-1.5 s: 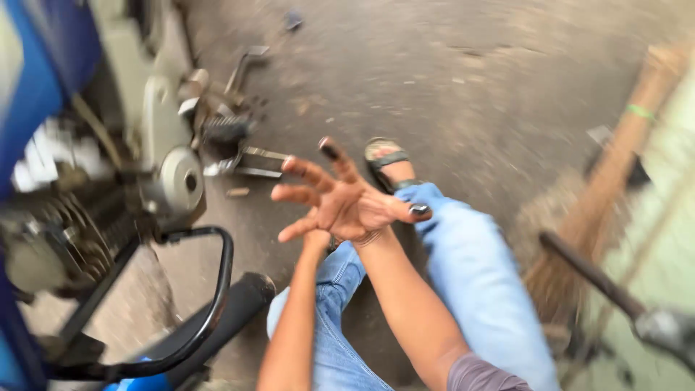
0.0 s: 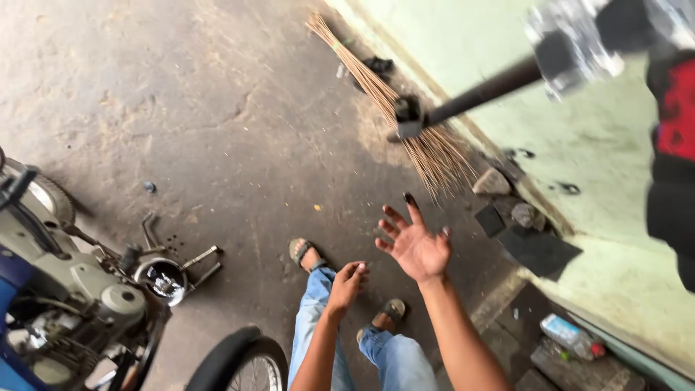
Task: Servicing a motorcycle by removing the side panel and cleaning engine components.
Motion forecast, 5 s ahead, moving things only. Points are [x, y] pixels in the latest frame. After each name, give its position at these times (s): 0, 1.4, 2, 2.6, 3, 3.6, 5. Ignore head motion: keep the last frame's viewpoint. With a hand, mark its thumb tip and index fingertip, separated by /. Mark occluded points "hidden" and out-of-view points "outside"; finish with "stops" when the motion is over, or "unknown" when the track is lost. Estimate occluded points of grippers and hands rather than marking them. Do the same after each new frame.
black cloth rag: [372, 71] [372, 71] [163, 161] [108, 316] [71, 369] outside [31, 368]
left hand: [360, 266]/[363, 264] [324, 209]/[325, 211] [124, 171]/[165, 154] [31, 282]/[78, 265] outside/[31, 292] outside outside
right hand: [446, 230]/[406, 195] [379, 22]/[361, 39] [132, 110]/[117, 148] outside outside outside [130, 373]/[121, 352]

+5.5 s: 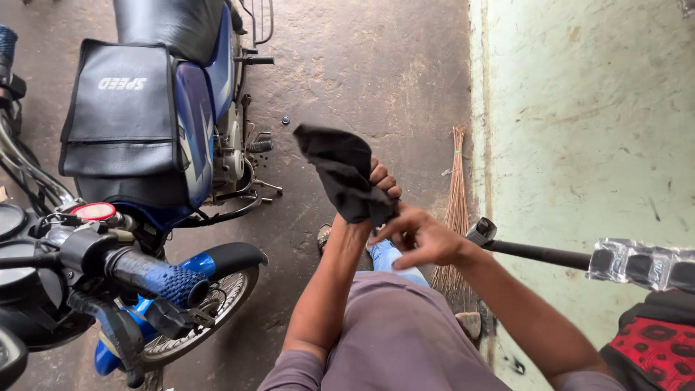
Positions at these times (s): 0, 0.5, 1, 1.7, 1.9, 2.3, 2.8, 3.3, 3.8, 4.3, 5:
black cloth rag: [345, 172] [373, 146] [353, 163] [385, 134] [397, 112] [398, 179] [376, 192] [394, 191] [397, 176] [403, 155] [445, 113]
left hand: [362, 159]/[363, 175] [355, 143]/[371, 139] [323, 134]/[357, 140] [386, 133]/[378, 133] [390, 119]/[375, 112] [353, 161]/[373, 156] [338, 177]/[354, 172] [354, 169]/[380, 176] [347, 172]/[382, 157] [383, 157]/[375, 138] [414, 155]/[374, 153]
right hand: [401, 266]/[386, 249] [502, 192]/[455, 145] [435, 208]/[404, 167] [383, 127]/[388, 129] [390, 98]/[392, 103] [409, 163]/[384, 157] [425, 169]/[403, 161] [420, 182]/[398, 182] [423, 153]/[394, 151] [419, 169]/[406, 163] [430, 102]/[425, 111]

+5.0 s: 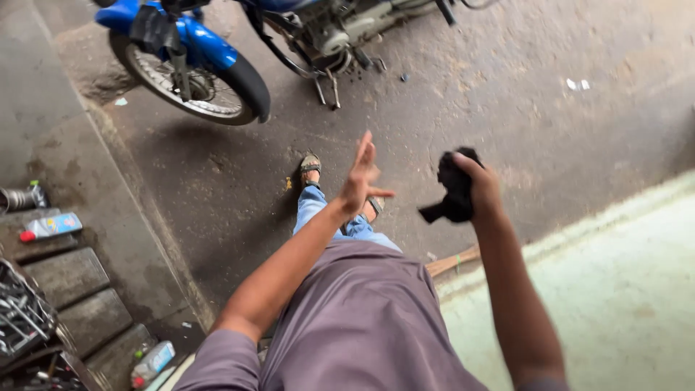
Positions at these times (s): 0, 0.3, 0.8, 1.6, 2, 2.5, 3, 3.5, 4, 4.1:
black cloth rag: [454, 188] [409, 182] [396, 190] [356, 120] [366, 111] [371, 102] [349, 118] [358, 120] [368, 110] [350, 118]
left hand: [381, 161]/[374, 133] [394, 151]/[399, 155] [407, 243]/[435, 205] [357, 113]/[357, 115] [357, 109]/[375, 116] [376, 127]/[374, 108] [338, 98]/[351, 105] [350, 106]/[365, 115] [346, 101]/[361, 101] [334, 95]/[350, 93]
right hand: [456, 165]/[446, 168] [403, 201]/[408, 174] [396, 199]/[395, 201] [361, 133]/[361, 117] [370, 110]/[371, 112] [373, 108]/[371, 109] [354, 131]/[348, 121] [360, 115]/[361, 107] [367, 105]/[368, 102] [349, 127]/[348, 109]

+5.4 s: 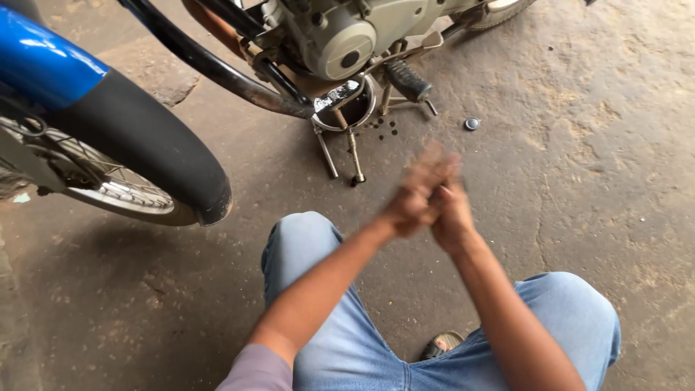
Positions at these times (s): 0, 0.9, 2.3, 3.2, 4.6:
black cloth rag: hidden [415, 193] [400, 186] [379, 174] [318, 187]
left hand: [449, 193]/[449, 150] [389, 140]/[399, 164] [401, 160]/[407, 148] [352, 143]/[383, 147] [306, 163]/[300, 167]
right hand: [455, 173]/[423, 170] [399, 242]/[400, 221] [397, 180]/[417, 146] [382, 187]/[369, 153] [350, 157]/[354, 151]

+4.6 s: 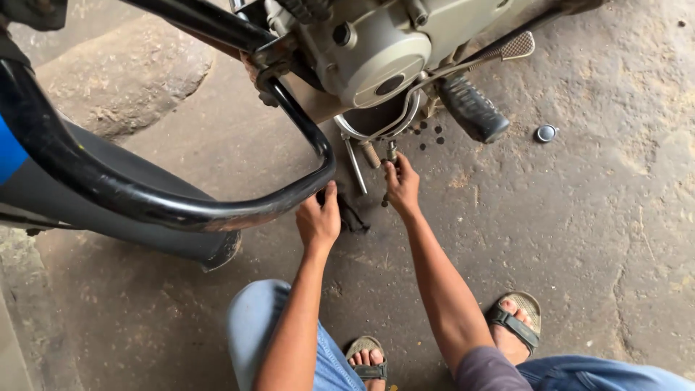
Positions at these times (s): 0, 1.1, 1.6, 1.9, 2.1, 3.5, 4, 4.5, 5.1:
black cloth rag: [346, 213] [391, 226] [380, 195] [391, 207] [393, 218] [447, 229] [433, 222] [426, 223] [423, 249]
steel socket wrench: [391, 168] [403, 228] [411, 207] [406, 218] [402, 226] [421, 200] [424, 197] [469, 193] [472, 208]
left hand: [333, 184]/[325, 185] [383, 184]/[383, 201] [347, 161]/[379, 175] [370, 163]/[381, 187] [369, 195]/[388, 197] [453, 201]/[447, 214] [443, 201]/[431, 210] [445, 209]/[426, 209] [424, 202]/[424, 236]
right hand: [388, 164]/[393, 154] [403, 226]/[401, 240] [406, 217]/[399, 197] [394, 227]/[392, 206] [398, 227]/[384, 223] [503, 218]/[464, 168] [467, 204]/[453, 157] [501, 180]/[471, 189] [521, 190]/[483, 201]

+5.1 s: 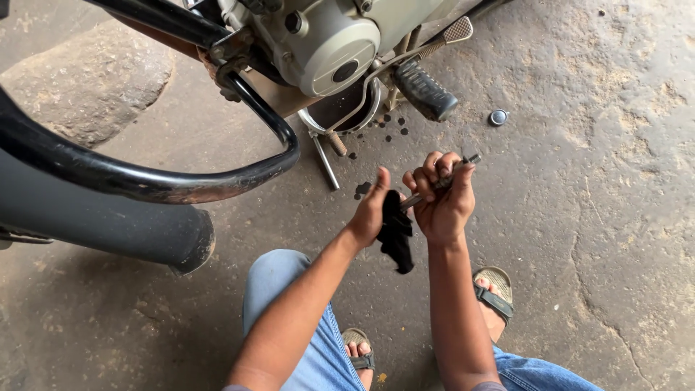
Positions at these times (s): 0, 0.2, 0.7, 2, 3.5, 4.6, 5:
black cloth rag: [396, 230] [391, 217] [384, 207] [390, 183] [398, 200] [392, 213] [364, 169]
steel socket wrench: [437, 186] [424, 197] [418, 199] [377, 189] [375, 219] [373, 217] [396, 201]
left hand: [393, 185]/[396, 219] [356, 165]/[376, 203] [356, 163]/[383, 189] [332, 147]/[371, 162] [329, 145]/[379, 188] [325, 140]/[372, 194] [321, 147]/[365, 160]
right hand: [478, 165]/[445, 178] [461, 181]/[436, 186] [445, 175]/[424, 184] [395, 202]/[393, 190] [393, 219]/[385, 228] [377, 221]/[377, 231] [418, 208]/[417, 204]

